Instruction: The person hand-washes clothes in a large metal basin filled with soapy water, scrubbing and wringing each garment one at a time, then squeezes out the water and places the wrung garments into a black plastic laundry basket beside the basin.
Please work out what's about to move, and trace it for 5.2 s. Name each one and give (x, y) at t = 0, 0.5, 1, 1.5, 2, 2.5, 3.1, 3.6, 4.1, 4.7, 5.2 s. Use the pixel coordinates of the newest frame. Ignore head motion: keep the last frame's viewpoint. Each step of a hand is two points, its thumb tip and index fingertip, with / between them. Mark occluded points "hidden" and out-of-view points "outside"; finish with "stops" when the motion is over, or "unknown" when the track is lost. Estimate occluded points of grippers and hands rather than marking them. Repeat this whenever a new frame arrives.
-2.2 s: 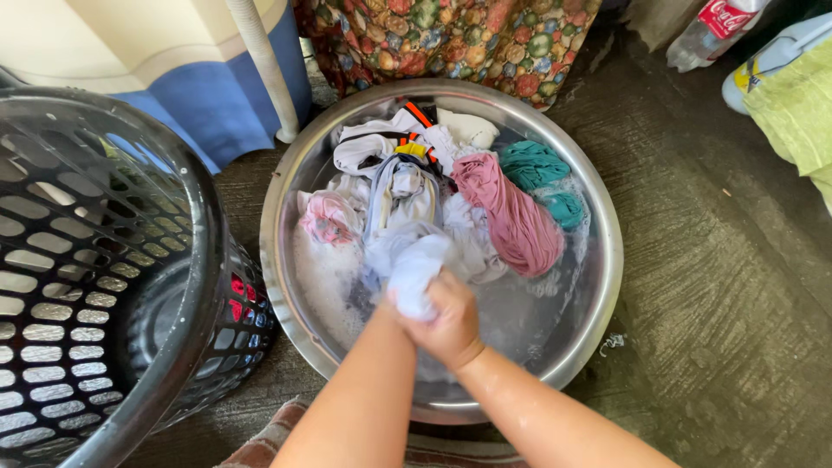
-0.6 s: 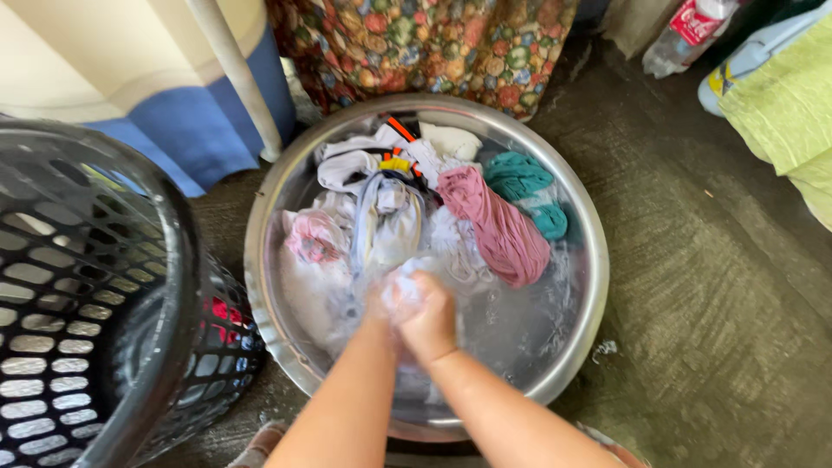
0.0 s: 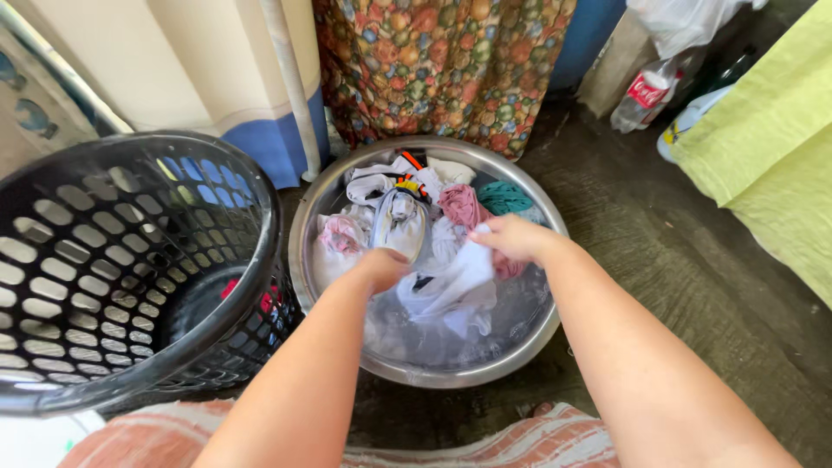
bluish-white garment with dark print: (449, 286) (459, 295) (428, 254) (433, 313) (447, 286) (429, 303) (428, 354) (437, 297) (467, 193) (434, 288) (431, 319)
left hand: (414, 270)/(408, 262) (474, 182)/(481, 182) (485, 114)/(490, 98) (412, 255)/(420, 228) (386, 224)/(384, 214) (387, 311)/(391, 279) (397, 348)/(398, 338) (426, 266)/(407, 215) outside (417, 288)/(416, 258) (420, 348)/(406, 277)
right hand: (473, 236)/(467, 241) (479, 227)/(479, 202) (446, 303)/(461, 263) (469, 233)/(460, 245) (527, 220)/(536, 215) (464, 287)/(483, 264) (449, 363)/(451, 357) (453, 246)/(445, 236) (420, 288)/(445, 235) (440, 281)/(435, 254) (461, 339)/(459, 312)

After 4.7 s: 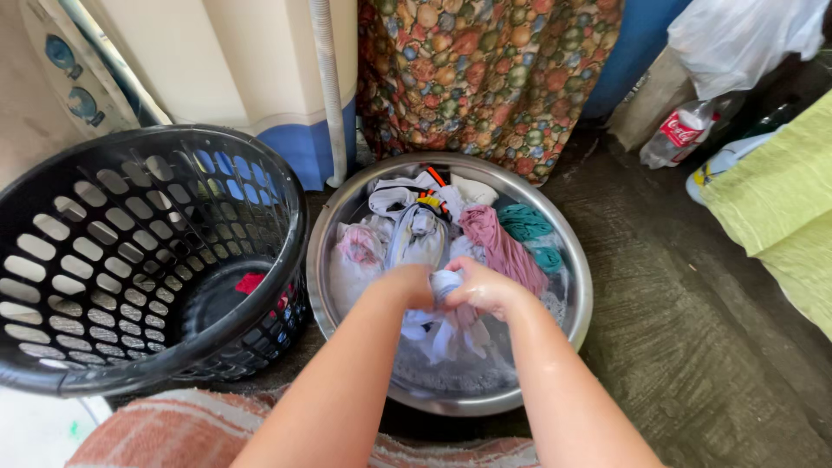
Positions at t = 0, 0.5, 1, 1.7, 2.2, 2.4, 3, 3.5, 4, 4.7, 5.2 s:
bluish-white garment with dark print: (446, 312) (439, 355) (460, 246) (491, 227) (474, 226) (477, 238) (450, 231) (462, 244) (470, 248) (477, 242) (483, 223)
left hand: (430, 310)/(431, 281) (425, 370)/(418, 298) (453, 264)/(413, 226) (453, 250)/(446, 223) (457, 201)/(463, 182) (475, 232)/(485, 228) (404, 167)/(410, 169) (437, 181)/(437, 199) (450, 175)/(446, 194) (440, 164)/(447, 180) (452, 178)/(463, 157)
right hand: (452, 306)/(449, 278) (465, 365)/(465, 337) (501, 216)/(465, 197) (518, 195)/(513, 172) (504, 198)/(464, 197) (470, 212)/(454, 208) (428, 244)/(467, 170) (432, 271)/(439, 237) (441, 274)/(440, 232) (501, 197)/(448, 202) (510, 190)/(483, 197)

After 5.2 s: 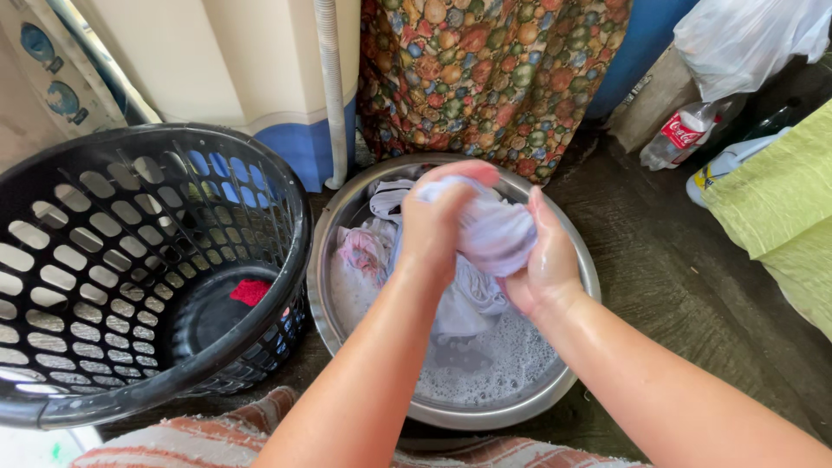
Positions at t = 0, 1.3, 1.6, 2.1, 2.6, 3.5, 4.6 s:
bluish-white garment with dark print: (491, 230) (208, 311) stops
off-white garment: (458, 312) (458, 312) (424, 312) (444, 326) (514, 156) (440, 355) (444, 318)
left hand: (474, 189)/(484, 165) (392, 173)/(394, 167) (414, 253)/(415, 251) (413, 296)/(410, 299) (421, 275)/(417, 283) (412, 318)/(388, 320) (422, 274)/(443, 294)
right hand: (532, 200)/(501, 208) (475, 315)/(476, 303) (425, 325)/(439, 282) (440, 311)/(449, 307) (555, 101)/(526, 113) (462, 352)/(463, 339) (461, 303)/(475, 305)

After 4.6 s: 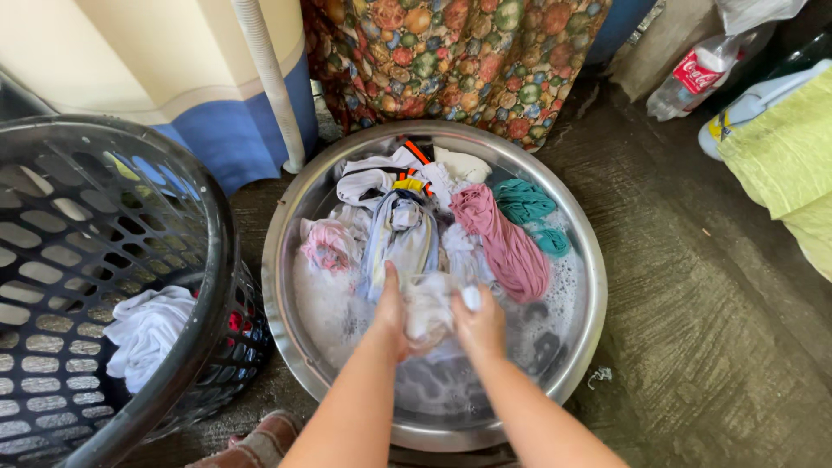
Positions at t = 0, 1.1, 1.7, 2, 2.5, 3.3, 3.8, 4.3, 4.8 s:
off-white garment: (432, 312) (391, 297) (447, 302) (419, 327) (415, 312) (442, 332) (439, 354) (423, 285) (445, 315)
left hand: (401, 265)/(430, 282) (393, 266)/(437, 272) (400, 268)/(434, 290) (410, 328)/(400, 334) (384, 274)/(420, 285) (384, 277)/(393, 293) (384, 289)/(382, 290) (420, 253)/(433, 258) (416, 276)/(422, 283)
right hand: (451, 294)/(467, 294) (384, 302)/(406, 294) (505, 278)/(529, 253) (448, 342)/(455, 320) (405, 321)/(419, 310) (493, 306)/(519, 279) (481, 325)/(492, 307) (419, 271)/(434, 276) (475, 297)/(477, 299)

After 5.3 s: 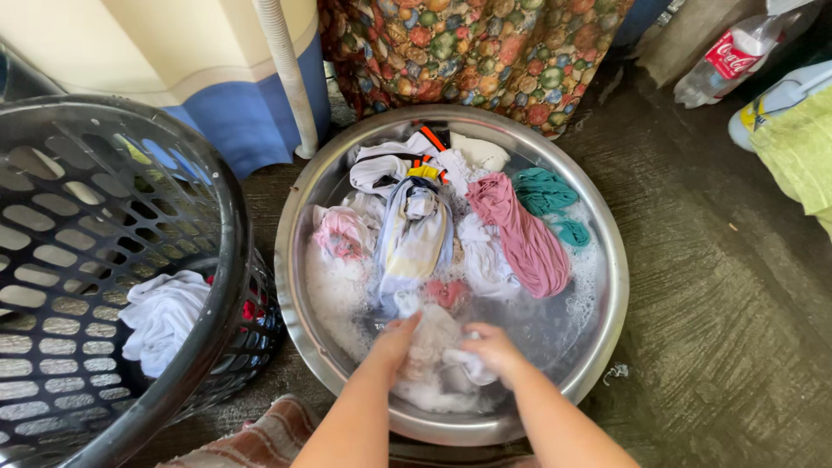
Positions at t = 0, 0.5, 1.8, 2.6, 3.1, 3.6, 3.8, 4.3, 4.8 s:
off-white garment: (439, 354) (419, 311) (450, 347) (416, 288) (478, 346) (437, 362) (429, 358) (421, 285) (460, 289)
left hand: (410, 319)/(399, 319) (405, 271)/(438, 276) (390, 305)/(367, 317) (428, 255)/(441, 267) (431, 325)/(421, 304) (414, 318)/(402, 315) (402, 299)/(434, 305) (449, 257)/(459, 263) (393, 287)/(383, 263)
right hand: (465, 346)/(464, 334) (404, 315)/(415, 303) (494, 333)/(504, 320) (414, 275)/(425, 267) (538, 311)/(545, 301) (482, 336)/(488, 325) (416, 330)/(428, 330) (447, 266)/(447, 267) (539, 291)/(533, 271)

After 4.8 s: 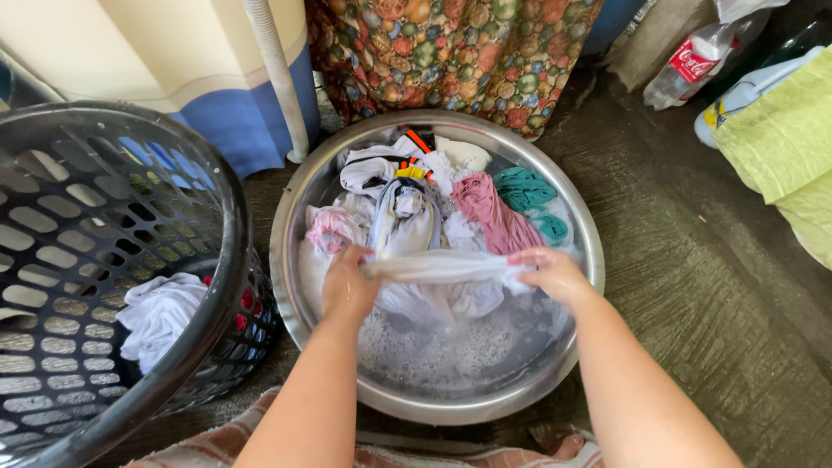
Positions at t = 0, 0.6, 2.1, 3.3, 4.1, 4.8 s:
off-white garment: (442, 278) (438, 292) (443, 290) (448, 289) (448, 291) (459, 286)
left hand: (378, 278)/(369, 256) (372, 334)/(371, 318) (375, 332)/(367, 326) (387, 304)/(384, 292) (385, 302)/(376, 293) (417, 261)/(422, 268)
right hand: (517, 278)/(511, 260) (503, 331)/(512, 319) (536, 282)/(573, 282) (597, 236)/(557, 237) (639, 229)/(655, 217) (627, 191)/(565, 200)

